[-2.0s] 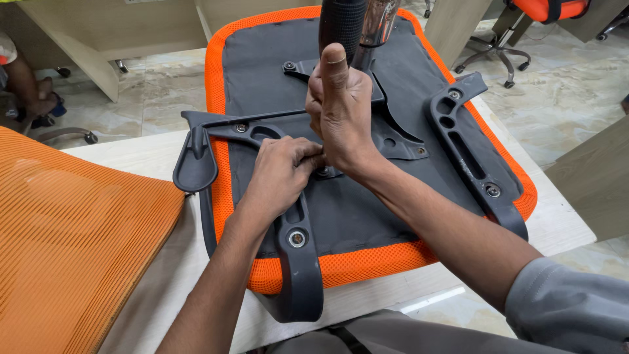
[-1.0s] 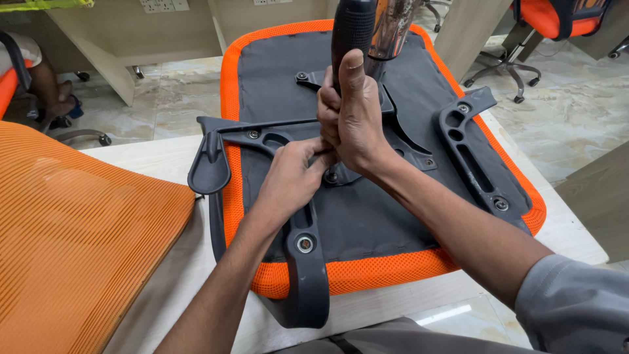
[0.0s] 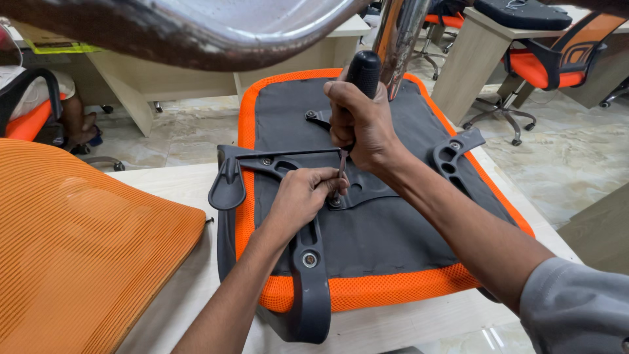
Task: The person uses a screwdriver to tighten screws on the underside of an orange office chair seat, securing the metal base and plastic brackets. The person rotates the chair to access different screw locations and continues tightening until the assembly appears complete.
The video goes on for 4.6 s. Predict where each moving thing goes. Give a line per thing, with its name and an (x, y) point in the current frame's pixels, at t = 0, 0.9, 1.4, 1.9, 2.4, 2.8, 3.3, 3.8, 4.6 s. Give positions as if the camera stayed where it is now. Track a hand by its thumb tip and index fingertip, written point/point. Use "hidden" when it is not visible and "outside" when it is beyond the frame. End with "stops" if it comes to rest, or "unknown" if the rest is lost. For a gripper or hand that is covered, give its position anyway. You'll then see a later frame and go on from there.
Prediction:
black-handled screwdriver: (352, 123) (345, 117) (349, 123) (352, 122) (350, 117) (348, 118) (353, 114) (355, 117) (335, 117)
left hand: (338, 182)/(344, 182) (336, 180)/(344, 174) (334, 186)/(346, 184) (332, 171)/(346, 165) (342, 181)/(348, 173) (338, 182)/(346, 180) (340, 182)/(348, 180) (342, 183)/(349, 181) (339, 184)/(344, 183)
right hand: (329, 87)/(347, 100) (319, 101)/(330, 94) (318, 99)/(336, 89) (325, 93)/(345, 87) (325, 95)/(338, 81) (322, 88)/(334, 85) (321, 83)/(341, 108) (329, 89)/(351, 108) (356, 79)/(334, 128)

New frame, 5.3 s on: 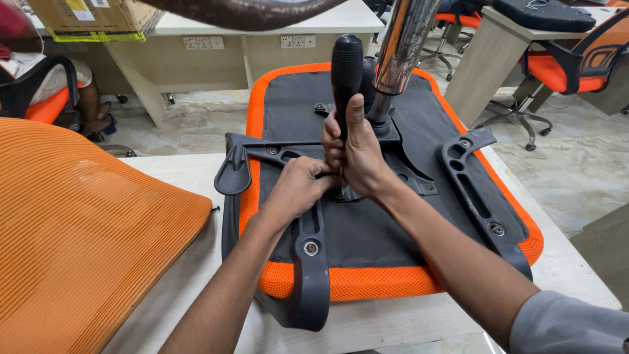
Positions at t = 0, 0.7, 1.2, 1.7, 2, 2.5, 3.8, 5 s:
black-handled screwdriver: (344, 110) (347, 121) (339, 121) (340, 121) (353, 121) (346, 118) (337, 121) (346, 122)
left hand: (339, 180)/(344, 174) (343, 187)/(344, 180) (343, 187)/(344, 178) (348, 189)/(344, 179) (345, 191)/(342, 182) (348, 189)/(339, 182) (348, 192)/(334, 187) (346, 193)/(338, 187)
right hand: (363, 101)/(341, 133) (363, 109)/(342, 135) (347, 114)/(343, 124) (348, 123)/(337, 128) (368, 107)/(349, 138) (356, 119)/(336, 133) (353, 117)/(330, 127) (358, 108)/(338, 135)

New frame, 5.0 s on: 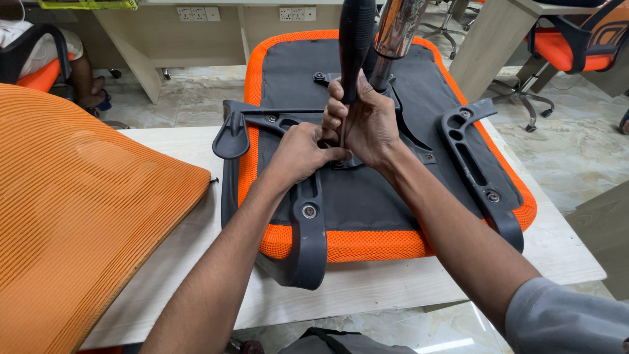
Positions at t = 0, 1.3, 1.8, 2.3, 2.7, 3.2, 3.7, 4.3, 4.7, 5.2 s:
right hand: (364, 65)/(341, 95) (346, 76)/(338, 84) (357, 80)/(339, 86) (367, 67)/(340, 96) (356, 74)/(328, 99) (360, 72)/(333, 88) (347, 77)/(328, 88) (353, 80)/(333, 92) (362, 78)/(330, 101) (369, 62)/(339, 94)

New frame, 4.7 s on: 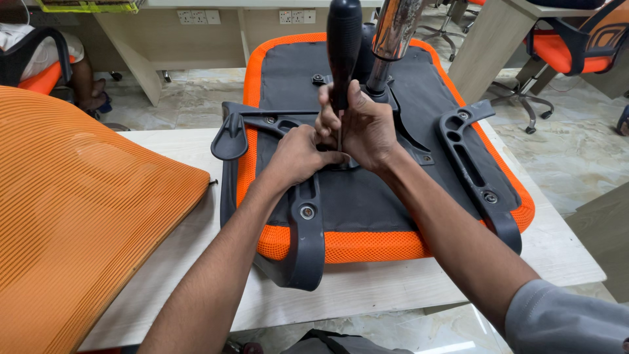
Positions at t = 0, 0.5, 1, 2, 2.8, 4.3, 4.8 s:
right hand: (360, 80)/(329, 103) (367, 64)/(338, 96) (354, 74)/(329, 98) (346, 77)/(338, 90) (344, 77)/(334, 90) (338, 87)/(331, 87) (355, 74)/(325, 94)

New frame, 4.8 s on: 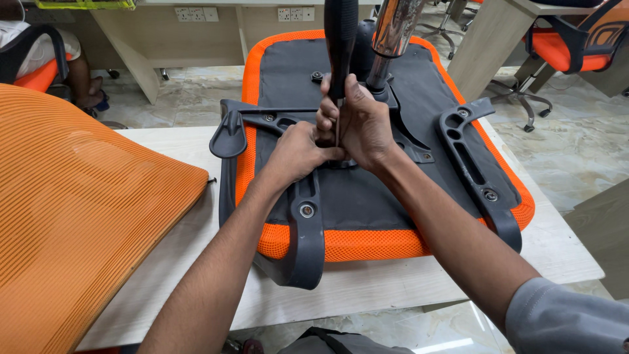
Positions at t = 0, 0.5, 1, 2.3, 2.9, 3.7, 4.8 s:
black-handled screwdriver: (338, 77) (339, 78) (348, 78) (334, 78) (350, 69) (321, 117) (325, 132)
left hand: (344, 158)/(337, 150) (343, 160)/(337, 151) (342, 164)/(340, 153) (343, 154)/(341, 146) (344, 152)/(341, 145) (320, 131)/(319, 105) (326, 136)/(321, 122)
right hand: (357, 72)/(327, 93) (353, 78)/(327, 89) (367, 67)/(341, 101) (352, 75)/(323, 97) (359, 73)/(338, 78) (331, 133)/(333, 108) (335, 161)/(333, 156)

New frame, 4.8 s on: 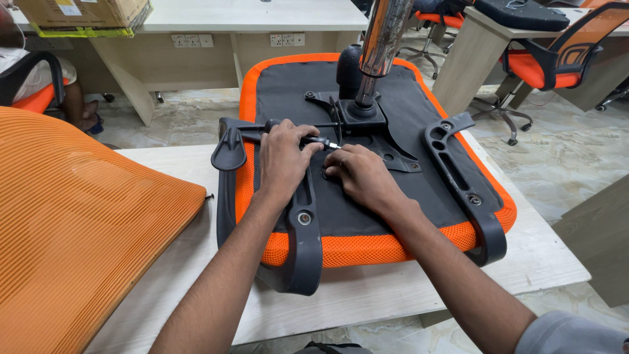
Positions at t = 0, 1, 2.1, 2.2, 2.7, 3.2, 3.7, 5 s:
right hand: (330, 170)/(328, 164) (325, 173)/(323, 159) (333, 171)/(326, 163) (341, 176)/(324, 165) (332, 171)/(326, 162) (328, 173)/(329, 165) (327, 177)/(330, 166) (341, 176)/(323, 167)

